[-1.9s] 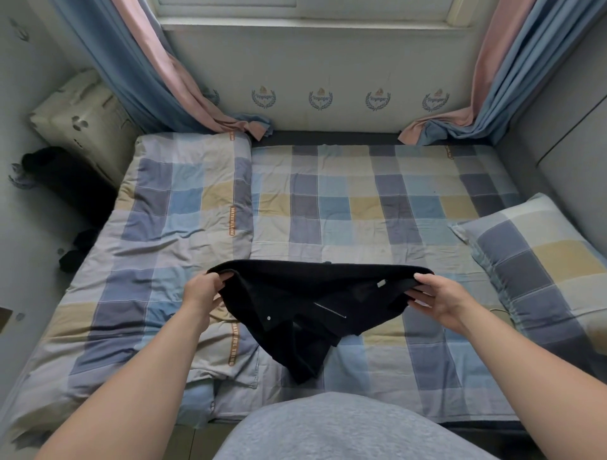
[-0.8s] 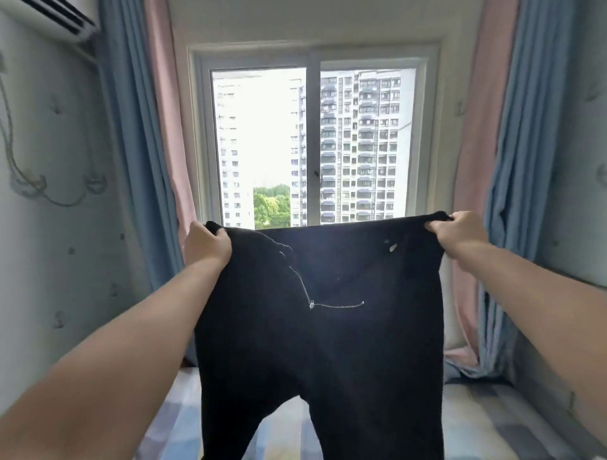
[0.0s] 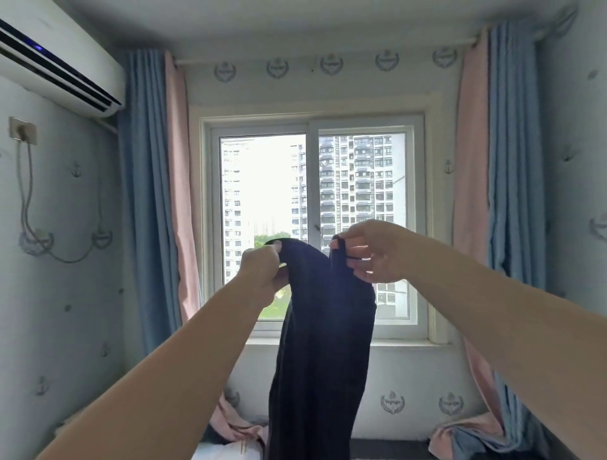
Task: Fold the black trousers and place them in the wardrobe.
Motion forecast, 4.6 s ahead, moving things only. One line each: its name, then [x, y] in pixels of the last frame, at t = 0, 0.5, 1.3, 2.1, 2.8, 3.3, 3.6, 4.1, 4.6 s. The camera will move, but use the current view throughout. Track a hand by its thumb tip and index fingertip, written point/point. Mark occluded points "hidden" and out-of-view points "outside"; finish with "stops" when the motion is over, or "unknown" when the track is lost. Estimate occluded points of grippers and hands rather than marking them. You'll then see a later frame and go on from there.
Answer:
black trousers: [322, 356] [348, 354] [261, 362] outside hidden outside outside outside outside
left hand: [282, 250]/[289, 250] [327, 282]/[329, 258] [230, 274]/[237, 250] [30, 213]/[28, 187] outside outside outside outside outside
right hand: [335, 245]/[334, 245] [314, 233]/[314, 237] [318, 279]/[313, 278] [287, 169]/[285, 164] outside outside outside outside outside

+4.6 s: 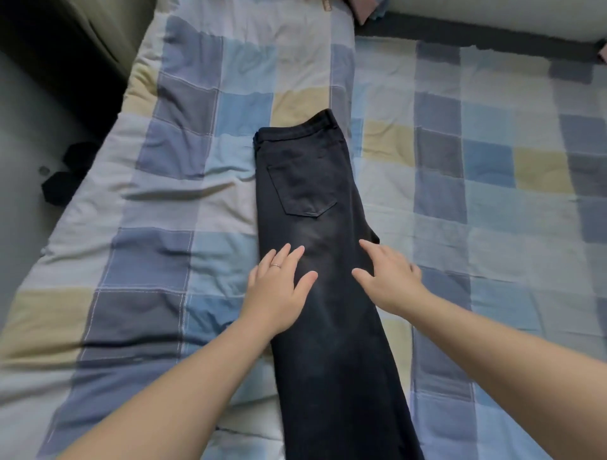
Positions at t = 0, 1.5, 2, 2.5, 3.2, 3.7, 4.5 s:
black trousers: [327, 318] [338, 390] [359, 394] [356, 392] outside outside outside
left hand: [310, 269]/[300, 244] outside outside outside outside unknown
right hand: [357, 264]/[363, 238] outside outside outside outside outside unknown

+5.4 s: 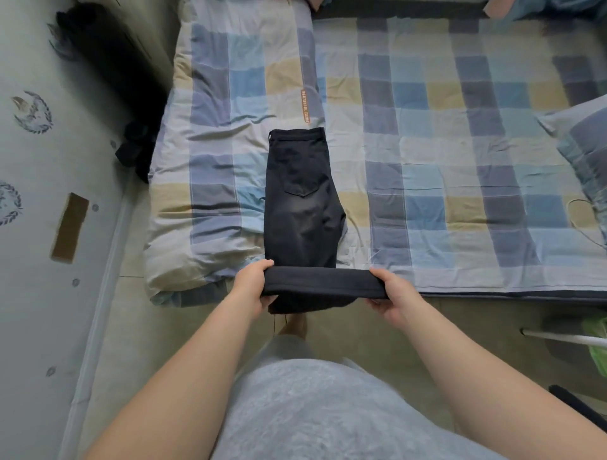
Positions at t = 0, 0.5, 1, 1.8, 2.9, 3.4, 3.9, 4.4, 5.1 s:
black trousers: [303, 228] [298, 192] [303, 197] [303, 194] [307, 221] [310, 182] [310, 189] [307, 193] [318, 203]
left hand: [274, 263]/[273, 266] [270, 157]/[271, 162] [281, 126]/[278, 133] [291, 238]/[267, 237] [288, 268]/[275, 272] [273, 166]/[286, 175] [303, 189]/[289, 168] [298, 190]/[268, 179] [299, 197]/[300, 211]
right hand: [366, 271]/[368, 277] [335, 159]/[337, 161] [327, 132]/[325, 138] [333, 240]/[344, 244] [339, 268]/[343, 275] [347, 168]/[341, 177] [316, 183]/[330, 171] [328, 184]/[334, 187] [336, 190]/[331, 200]

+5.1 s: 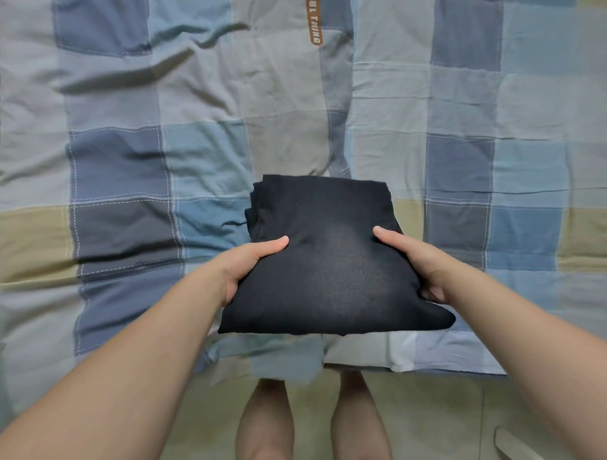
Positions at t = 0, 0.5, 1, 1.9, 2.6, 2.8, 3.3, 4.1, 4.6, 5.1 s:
black trousers: [330, 256] [371, 367] outside hidden hidden hidden outside outside outside outside
left hand: [291, 247]/[295, 262] [306, 364]/[305, 312] unknown
right hand: [371, 234]/[359, 244] [455, 421]/[449, 372] unknown

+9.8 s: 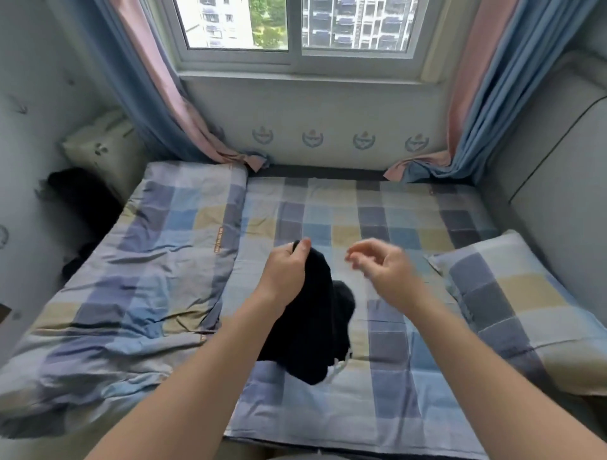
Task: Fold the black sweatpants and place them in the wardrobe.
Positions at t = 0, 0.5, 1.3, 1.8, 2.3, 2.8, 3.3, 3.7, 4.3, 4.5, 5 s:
black sweatpants with white drawstring: [308, 322] [264, 298] [299, 277] [291, 254] [322, 250] [290, 282] [282, 289] [280, 290] [317, 267] [323, 273] [283, 292]
left hand: [309, 237]/[311, 264] [246, 204]/[263, 214] [301, 224]/[298, 215] [291, 164]/[286, 163] [313, 244]/[302, 225] [262, 211]/[272, 219] [263, 198]/[283, 226] [264, 203]/[292, 223] [298, 277]/[303, 295] [307, 291]/[313, 294] [287, 232]/[286, 238]
right hand: [350, 256]/[346, 254] [295, 270]/[294, 272] [308, 182]/[301, 183] [299, 229]/[298, 224] [312, 163]/[311, 169] [293, 273]/[295, 241] [279, 241]/[289, 228] [297, 237]/[291, 243] [344, 197]/[336, 205] [357, 200]/[350, 209] [324, 270]/[345, 252]

